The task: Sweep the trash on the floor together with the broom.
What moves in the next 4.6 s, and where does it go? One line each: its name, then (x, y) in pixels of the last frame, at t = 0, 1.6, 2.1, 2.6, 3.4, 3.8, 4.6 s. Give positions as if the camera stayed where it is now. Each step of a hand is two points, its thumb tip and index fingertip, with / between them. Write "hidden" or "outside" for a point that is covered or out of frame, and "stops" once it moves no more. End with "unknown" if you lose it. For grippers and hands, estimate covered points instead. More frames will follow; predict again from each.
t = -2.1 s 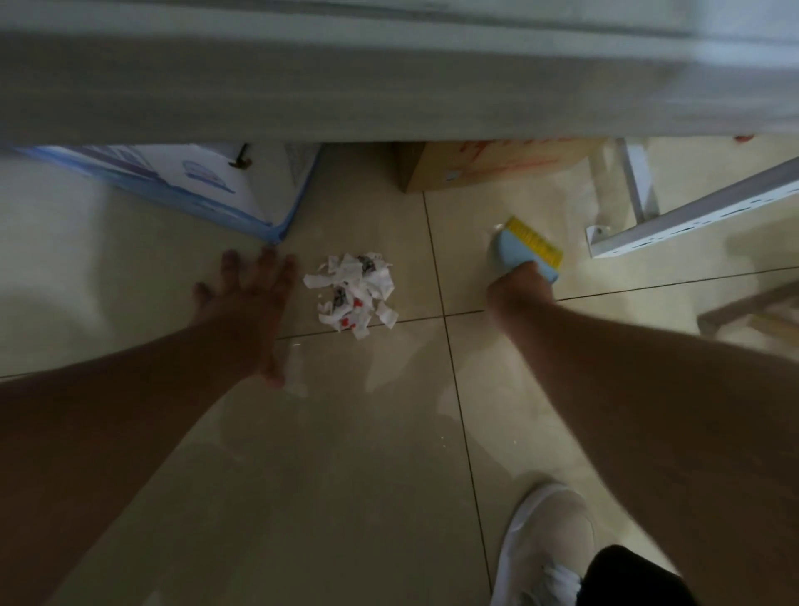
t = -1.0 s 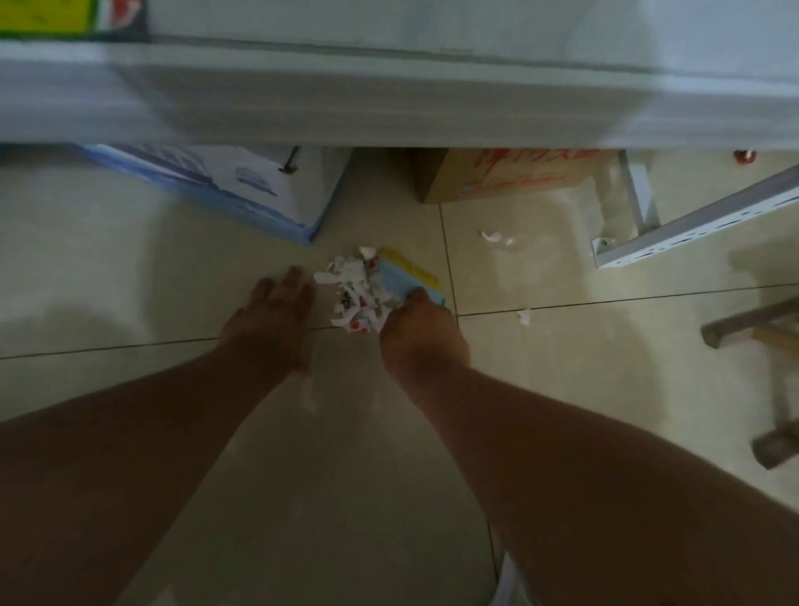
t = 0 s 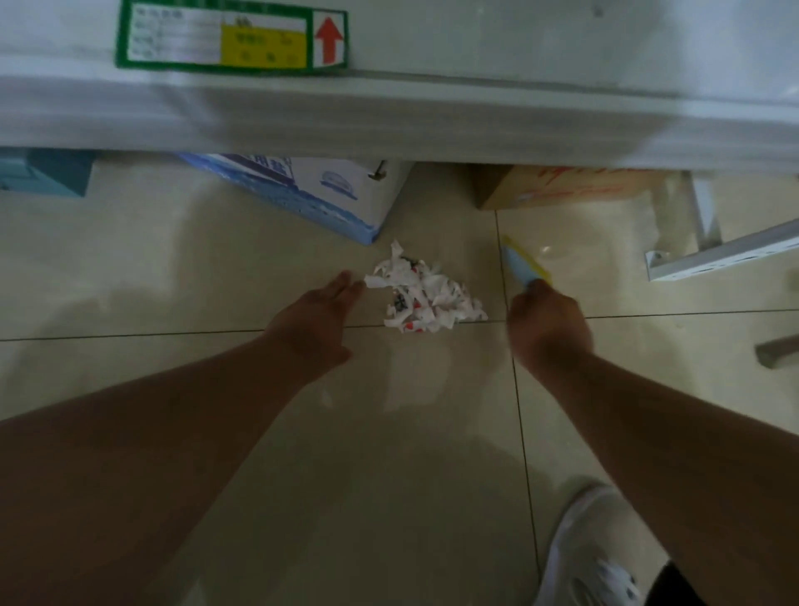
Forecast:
small blue hand broom with yellow bristles: (523, 264) (409, 292) (425, 297) (418, 259) (310, 309) (289, 374) (404, 335)
bunch of torn white paper scraps: (422, 294) (404, 333) (391, 326) (359, 360) stops
left hand: (352, 353)/(360, 274) (330, 363)/(332, 297) (353, 373)/(353, 299) (309, 363)/(302, 286) (199, 411)/(184, 296) outside (190, 442)/(185, 340)
right hand: (530, 293)/(526, 291) (432, 306)/(435, 291) (419, 341)/(420, 344) (433, 297)/(433, 305) (348, 352)/(354, 341) (346, 399)/(363, 376) (394, 375)/(415, 364)

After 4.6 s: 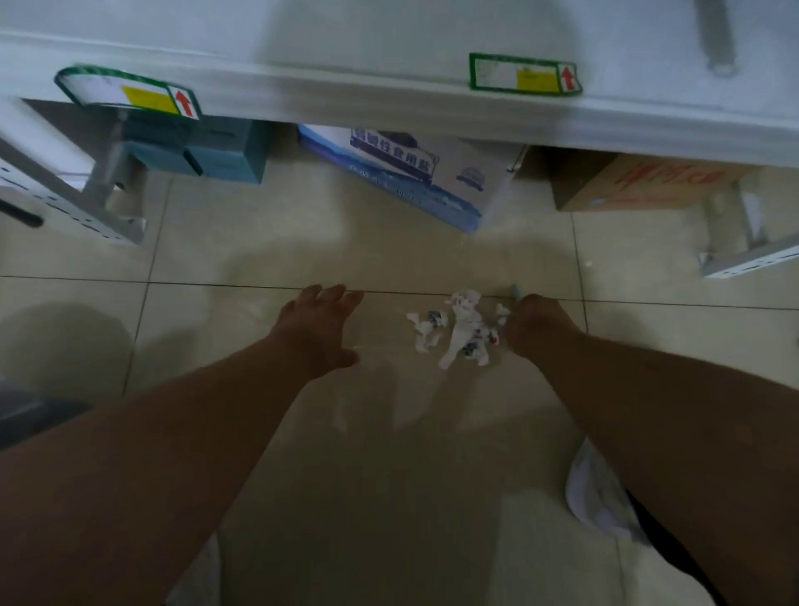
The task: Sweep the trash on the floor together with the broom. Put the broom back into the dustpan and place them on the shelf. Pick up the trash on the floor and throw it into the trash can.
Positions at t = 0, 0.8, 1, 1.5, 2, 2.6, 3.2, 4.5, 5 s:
small blue hand broom with yellow bristles: (517, 294) (443, 303) (476, 341) (353, 336) (291, 283) hidden outside outside outside
bunch of torn white paper scraps: (461, 329) (461, 329) (461, 329) (336, 356) (336, 349) (336, 349) (336, 349) (336, 349) (319, 345)
left hand: (361, 358)/(358, 284) (284, 396)/(286, 319) (285, 400)/(286, 322) (281, 399)/(287, 315) (165, 387)/(85, 232) unknown
right hand: (510, 322)/(522, 318) (455, 336)/(459, 339) (482, 370)/(490, 366) (348, 372)/(359, 369) (293, 303)/(311, 319) unknown

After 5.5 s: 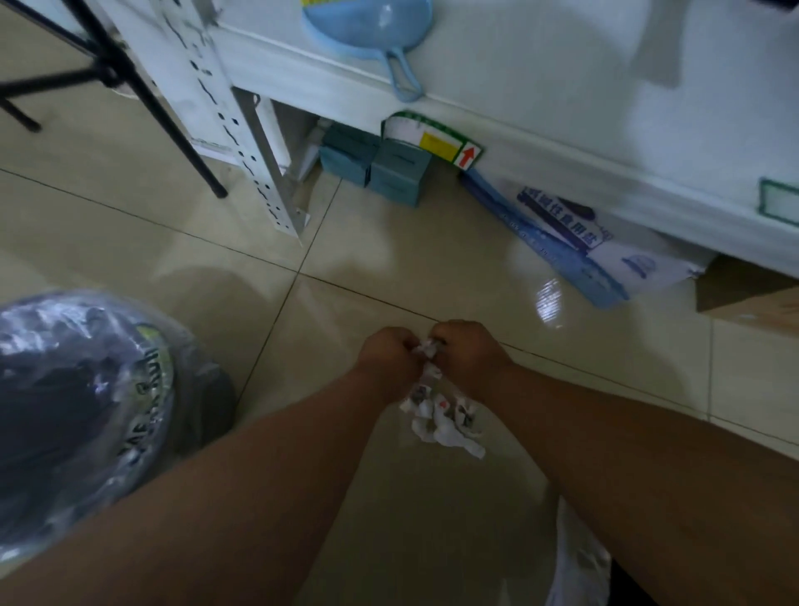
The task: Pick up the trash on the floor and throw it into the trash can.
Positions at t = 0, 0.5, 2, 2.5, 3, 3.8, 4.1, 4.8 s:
bunch of torn white paper scraps: (427, 351) (445, 235) outside (108, 402) stops
bunch of torn white paper scraps: (443, 421) (443, 421) (443, 421) (443, 421) (443, 421) (446, 417) (440, 418) (445, 351)
left hand: (420, 353)/(417, 364) (451, 275)/(437, 314) unknown
right hand: (430, 352)/(437, 352) (472, 269)/(480, 278) outside outside (204, 328)/(183, 308) (451, 454)/(464, 406) (445, 426)/(449, 414) (454, 391)/(452, 392)

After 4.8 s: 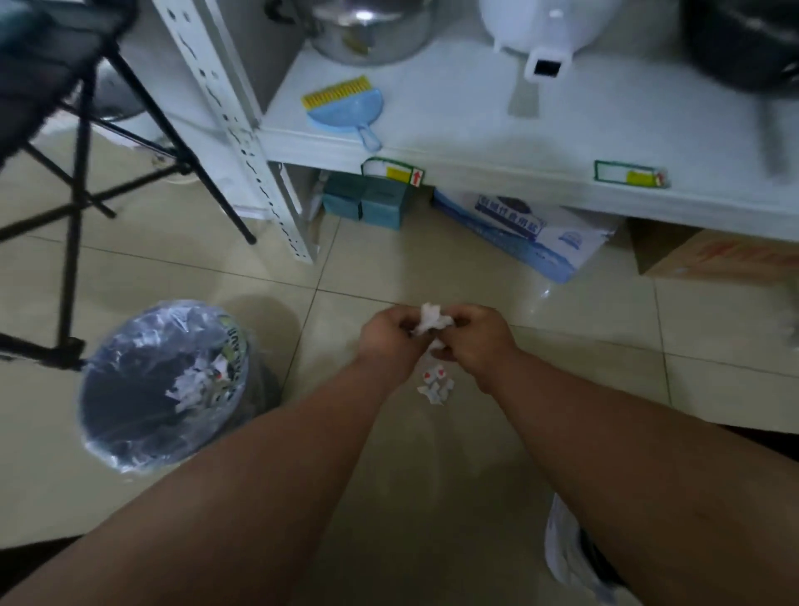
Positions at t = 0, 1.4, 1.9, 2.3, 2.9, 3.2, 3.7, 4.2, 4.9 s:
bunch of torn white paper scraps: (432, 320) (147, 283) (191, 380) stops
small clump of white paper scraps: (436, 385) (436, 385) (436, 385) (436, 385) (436, 385) (436, 385) (430, 379) (430, 387) (404, 347)
left hand: (435, 332)/(424, 333) (43, 327)/(33, 318) (46, 334)/(41, 312) (223, 290)/(209, 260) (416, 353)/(412, 321) (430, 388)/(419, 358) (428, 379)/(424, 379) (427, 380)/(422, 377) (403, 352)/(401, 345)
right hand: (432, 327)/(432, 328) (52, 310)/(42, 294) (80, 317)/(72, 304) (234, 289)/(233, 275) (445, 351)/(441, 325) (442, 392)/(446, 362) (431, 386)/(434, 378) (432, 378)/(434, 371) (405, 358)/(401, 349)

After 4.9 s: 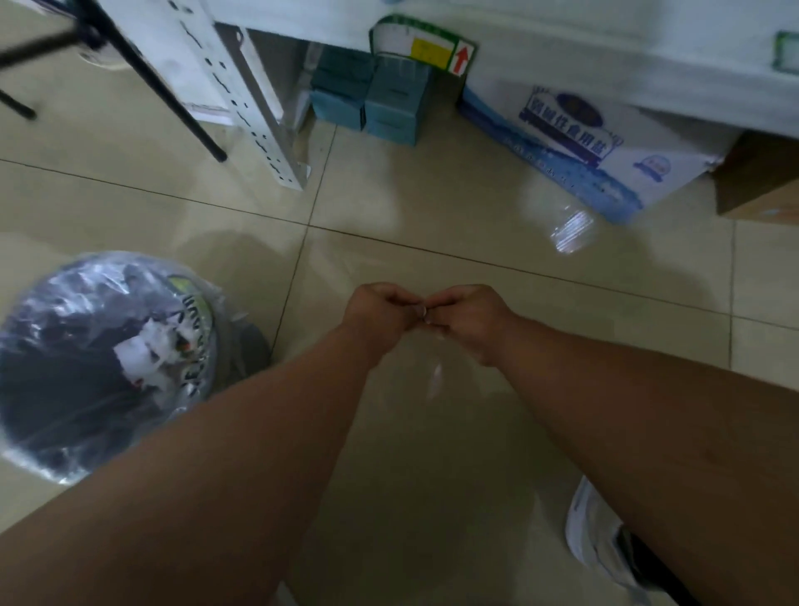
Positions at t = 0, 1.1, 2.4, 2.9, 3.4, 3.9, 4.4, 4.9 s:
small clump of white paper scraps: (422, 311) (101, 382) hidden hidden hidden hidden hidden hidden
tiny white and red paper scraps: hidden hidden (435, 333) (432, 337) (426, 325) (421, 311) (400, 246) outside
left hand: (421, 318)/(419, 310) (145, 288)/(150, 268) (441, 339)/(436, 325) (426, 331)/(430, 334) (425, 325)/(417, 332) (424, 311)/(418, 323) (397, 252)/(398, 261) unknown
right hand: (423, 327)/(419, 316) (177, 270)/(161, 261) (441, 348)/(446, 326) (447, 338)/(453, 334) (463, 310)/(469, 318) (445, 289)/(452, 295) (397, 245)/(401, 257) unknown

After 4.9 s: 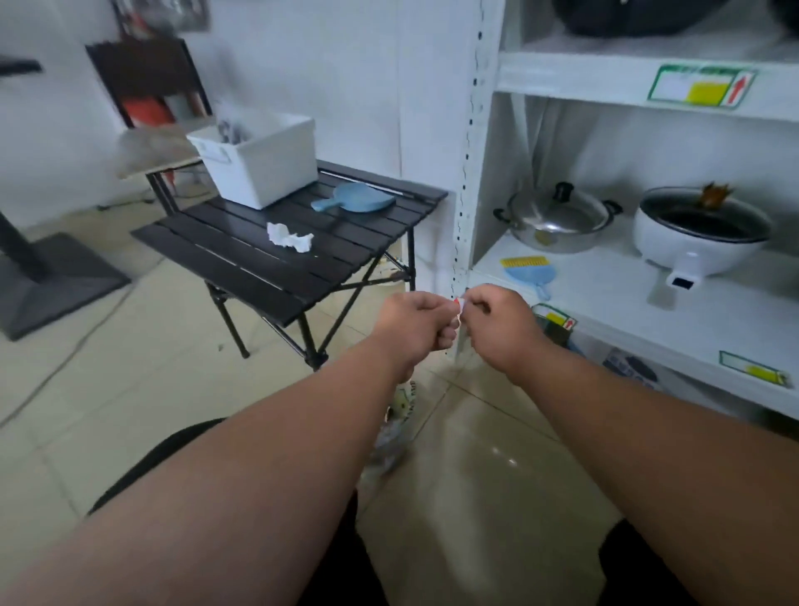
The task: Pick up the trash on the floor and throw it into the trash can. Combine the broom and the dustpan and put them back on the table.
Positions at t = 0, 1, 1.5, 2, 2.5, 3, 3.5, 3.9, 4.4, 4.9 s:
small blue hand broom with yellow bristles: (531, 271) (531, 271) (531, 271) (531, 271) (531, 271) (531, 264) (524, 258) (473, 228) (370, 170) (365, 168)
tiny white and red paper scraps: (458, 307) (365, 302) (365, 323) hidden hidden hidden hidden hidden hidden hidden
left hand: (455, 310)/(453, 320) (353, 307)/(354, 302) (353, 328)/(353, 325) (373, 316)/(374, 309) (510, 273)/(508, 267) (539, 282)/(527, 273) (519, 276)/(504, 261) (446, 251)/(444, 236) (349, 186)/(337, 173) (338, 182)/(340, 175)
right hand: (462, 302)/(459, 317) (370, 300)/(367, 303) (369, 321)/(368, 327) (377, 318)/(381, 315) (529, 270)/(533, 265) (538, 284)/(551, 282) (535, 270)/(532, 272) (494, 241)/(491, 249) (391, 181)/(392, 183) (379, 173)/(381, 181)

